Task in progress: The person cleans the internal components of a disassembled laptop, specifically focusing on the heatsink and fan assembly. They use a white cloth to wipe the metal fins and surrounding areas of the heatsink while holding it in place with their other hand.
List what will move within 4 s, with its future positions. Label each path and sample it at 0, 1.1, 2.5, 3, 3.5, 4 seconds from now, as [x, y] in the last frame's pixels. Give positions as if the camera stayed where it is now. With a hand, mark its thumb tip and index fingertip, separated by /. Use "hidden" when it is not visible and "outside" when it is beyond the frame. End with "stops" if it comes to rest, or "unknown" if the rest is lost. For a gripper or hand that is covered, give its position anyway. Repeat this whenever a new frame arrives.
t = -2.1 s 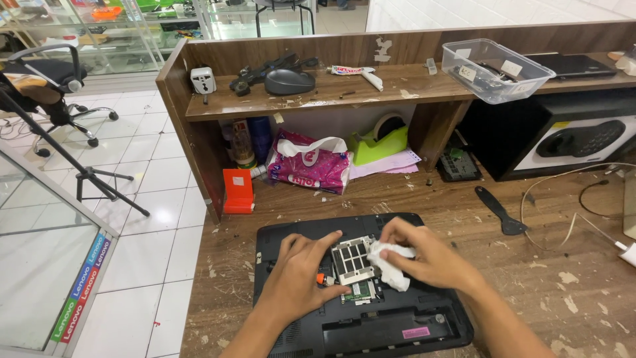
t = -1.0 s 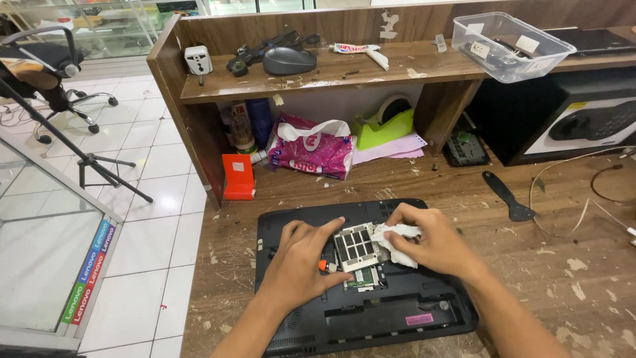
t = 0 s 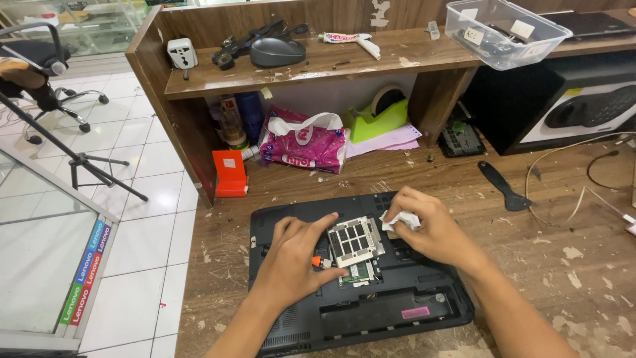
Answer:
crumpled white cloth: [402, 221] [387, 224] [389, 234] [391, 236] [423, 205] [412, 213]
right hand: [394, 224]/[389, 225] [375, 225]/[384, 223] [376, 235]/[384, 233] [379, 240]/[383, 237] [406, 208]/[410, 202] [399, 219]/[401, 219]

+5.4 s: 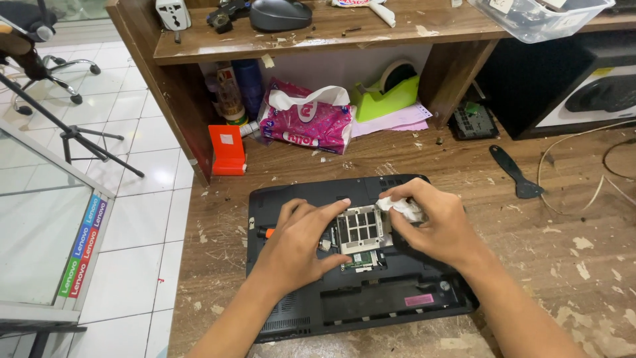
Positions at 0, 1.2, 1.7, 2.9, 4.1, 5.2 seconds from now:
crumpled white cloth: [400, 208] [385, 223] [379, 221] [368, 226] [363, 228] [355, 229]
silver metal grid bracket (heatsink): [360, 228] [359, 233] [357, 236] [346, 239] stops
right hand: [389, 212]/[388, 200] [374, 223]/[368, 212] [369, 222]/[371, 213] [358, 227]/[356, 220] [355, 227]/[364, 234] [357, 231]/[352, 227]

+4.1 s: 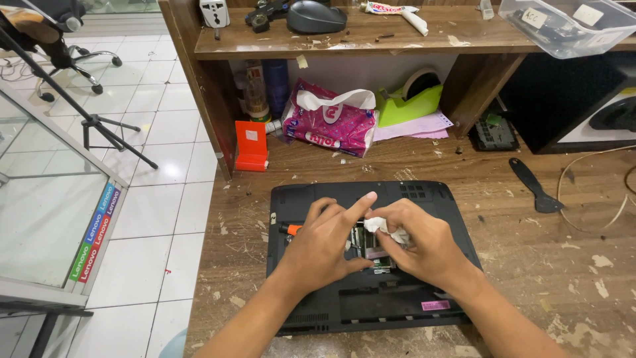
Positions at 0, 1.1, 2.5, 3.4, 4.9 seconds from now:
crumpled white cloth: [388, 230] [382, 231] [400, 227] [411, 216] [420, 218]
silver metal grid bracket (heatsink): [369, 240] [371, 241] [375, 238] [383, 233] [392, 231]
left hand: [364, 262]/[369, 194] [378, 262]/[373, 204] [377, 255]/[379, 209] [368, 250]/[384, 213] [372, 248]/[382, 214]
right hand: [379, 229]/[389, 236] [382, 232]/[379, 228] [389, 222]/[397, 220] [405, 213]/[418, 203] [401, 220]/[404, 212]

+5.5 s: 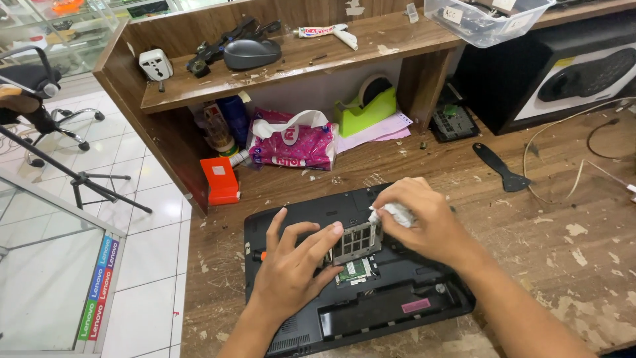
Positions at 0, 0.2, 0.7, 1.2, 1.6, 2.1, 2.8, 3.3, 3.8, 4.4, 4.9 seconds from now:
crumpled white cloth: [395, 214] [396, 216] [407, 212] [405, 210] [400, 215] [405, 210] [383, 226] [387, 219] [392, 214] [399, 209] [396, 217]
left hand: [343, 262]/[338, 231] [342, 263]/[339, 230] [337, 264]/[341, 229] [339, 268]/[342, 229] [340, 268]/[342, 230] [339, 267]/[343, 230] [340, 267]/[343, 230] [339, 265]/[343, 230] [340, 268]/[343, 230] [340, 271]/[336, 223] [343, 275]/[333, 220]
right hand: [378, 217]/[376, 212] [383, 217]/[376, 215] [391, 221]/[386, 211] [387, 220]/[385, 211] [385, 222]/[381, 212] [388, 220]/[385, 210] [372, 229]/[366, 220] [369, 218]/[368, 209] [374, 211]/[375, 203] [383, 214]/[385, 208] [381, 224]/[379, 217]

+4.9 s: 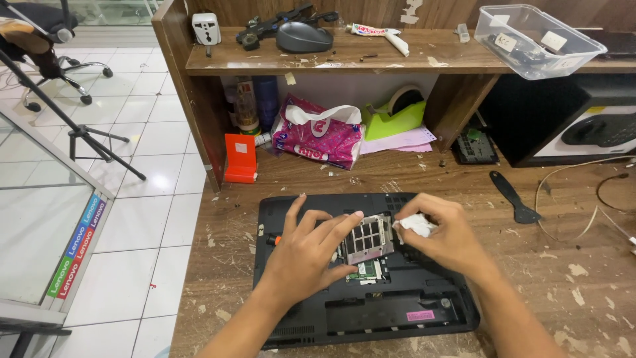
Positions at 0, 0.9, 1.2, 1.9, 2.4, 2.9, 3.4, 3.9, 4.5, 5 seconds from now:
crumpled white cloth: [415, 225] [413, 222] [412, 236] [416, 238] [408, 251] [412, 250] [411, 245] [410, 247] [414, 248] [408, 249]
right hand: [399, 230]/[397, 222] [400, 229]/[397, 218] [401, 246]/[398, 237] [408, 249]/[405, 241] [400, 262]/[397, 257] [404, 260]/[397, 256] [400, 254]/[394, 250] [396, 253]/[394, 250] [400, 252]/[396, 252] [399, 253]/[392, 249]

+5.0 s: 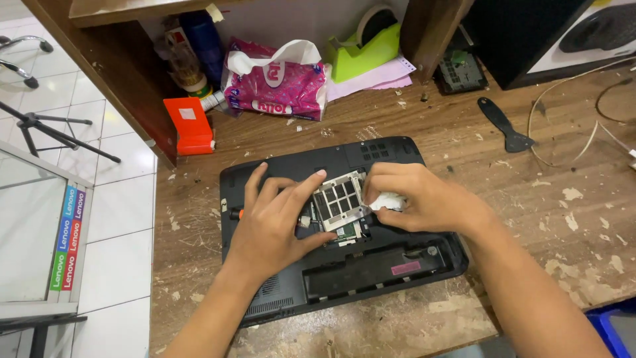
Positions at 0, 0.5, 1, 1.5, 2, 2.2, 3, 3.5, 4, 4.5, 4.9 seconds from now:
crumpled white cloth: [388, 202] [369, 204] [347, 219] [367, 225] [368, 230] [370, 226] [350, 231] [353, 232] [355, 223] [353, 219] [349, 226]
left hand: [324, 235]/[320, 173] [332, 237]/[326, 175] [340, 241]/[326, 178] [333, 236]/[324, 178] [337, 236]/[321, 176] [336, 237]/[322, 177] [338, 230]/[324, 178] [339, 235]/[325, 179] [337, 238]/[325, 179] [337, 241]/[325, 179] [339, 236]/[325, 179]
right hand: [378, 207]/[369, 205] [358, 208]/[350, 206] [345, 225]/[343, 225] [359, 231]/[356, 229] [368, 236]/[358, 232] [365, 230]/[357, 229] [345, 234]/[340, 235] [348, 239]/[342, 237] [350, 229]/[348, 227] [347, 220]/[345, 219] [345, 232]/[341, 229]

